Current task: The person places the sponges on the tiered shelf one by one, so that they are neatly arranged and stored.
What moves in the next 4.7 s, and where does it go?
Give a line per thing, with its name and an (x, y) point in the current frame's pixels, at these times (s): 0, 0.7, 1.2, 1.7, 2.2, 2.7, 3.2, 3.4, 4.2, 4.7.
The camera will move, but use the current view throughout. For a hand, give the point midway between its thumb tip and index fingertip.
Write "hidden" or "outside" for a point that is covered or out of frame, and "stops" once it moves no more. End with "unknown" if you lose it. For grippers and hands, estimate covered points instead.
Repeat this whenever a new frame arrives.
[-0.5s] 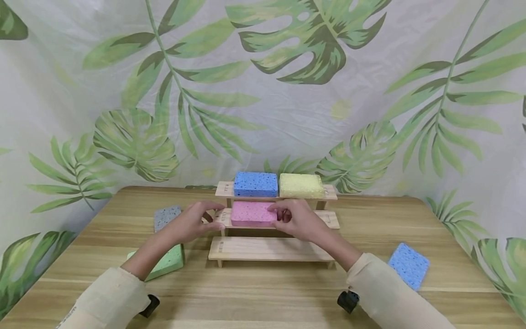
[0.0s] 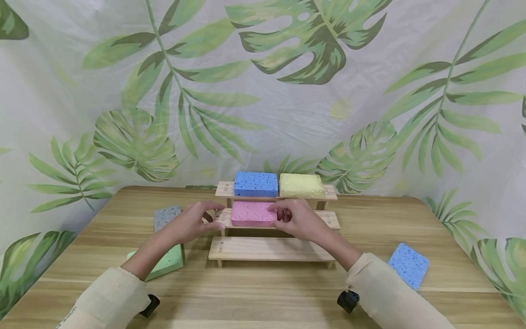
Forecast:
blue sponge: (408, 265) (408, 265) (408, 265) (408, 265) (405, 271) (398, 264) (385, 253) (381, 250) (378, 249) (376, 236)
right hand: (261, 217) (296, 216) (326, 225) (363, 235) (390, 251) (386, 247) (379, 240) (375, 240) (372, 246) (371, 236)

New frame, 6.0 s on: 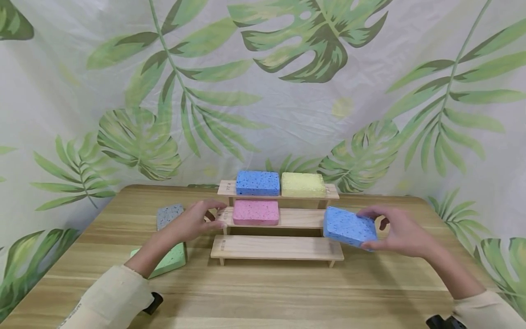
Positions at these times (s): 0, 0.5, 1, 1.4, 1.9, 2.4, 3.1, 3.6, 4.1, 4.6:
blue sponge: (350, 227) (336, 221) (326, 219) (317, 217) (310, 217) (306, 218) (307, 218) (306, 216) stops
right hand: (347, 230) (333, 223) (324, 223) (316, 220) (307, 221) (303, 221) (308, 222) (308, 220) (307, 215) (306, 213)

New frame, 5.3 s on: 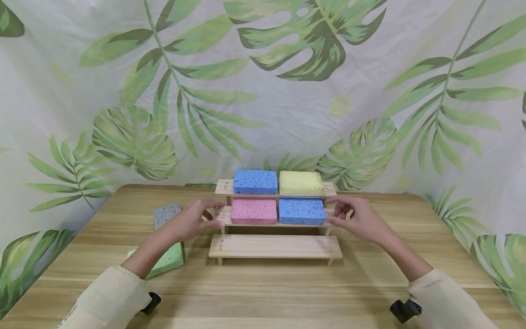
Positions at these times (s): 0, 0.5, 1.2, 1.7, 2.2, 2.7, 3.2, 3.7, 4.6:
gray sponge: (168, 218) (168, 218) (168, 218) (168, 218) (168, 218) (171, 223) (179, 221) stops
left hand: (216, 214) (216, 214) (216, 214) (203, 211) (165, 217) (155, 220) stops

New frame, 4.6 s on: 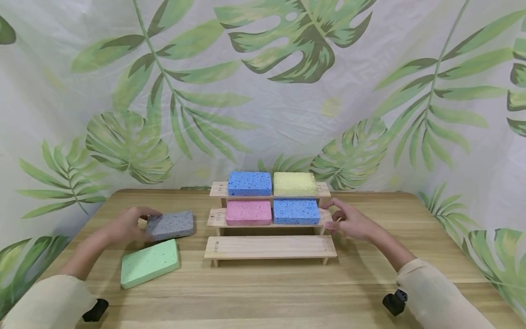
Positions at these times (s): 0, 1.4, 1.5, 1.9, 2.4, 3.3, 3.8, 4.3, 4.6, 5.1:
gray sponge: (170, 226) (191, 222) (197, 222) (223, 225) (249, 230) (285, 245) (293, 248) (296, 248) stops
left hand: (152, 227) (172, 221) (177, 222) (200, 224) (226, 229) (261, 247) (268, 251) (273, 251) stops

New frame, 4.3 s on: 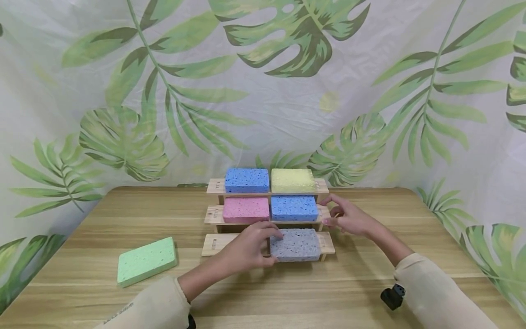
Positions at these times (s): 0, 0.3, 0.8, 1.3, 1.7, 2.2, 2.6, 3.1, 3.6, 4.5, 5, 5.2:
green sponge: (146, 260) (146, 260) (146, 260) (146, 260) (146, 260) (146, 260) (146, 260) (147, 262) (158, 251) (159, 248) (164, 244) (164, 243)
left hand: (271, 248) (271, 247) (271, 245) (274, 241) (268, 242) (220, 235) (181, 238) (155, 255) (165, 246) (144, 250) (147, 245) (148, 245)

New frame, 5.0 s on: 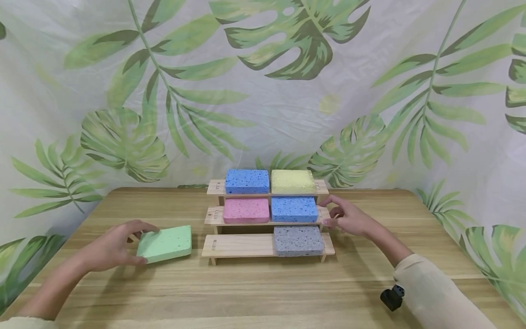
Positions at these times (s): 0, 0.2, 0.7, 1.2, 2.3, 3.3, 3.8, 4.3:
green sponge: (164, 244) (165, 243) (169, 241) (173, 241) (193, 247) (232, 249) (243, 246) (244, 247)
left hand: (148, 246) (148, 245) (150, 242) (155, 242) (175, 248) (209, 252) (220, 250) (221, 251)

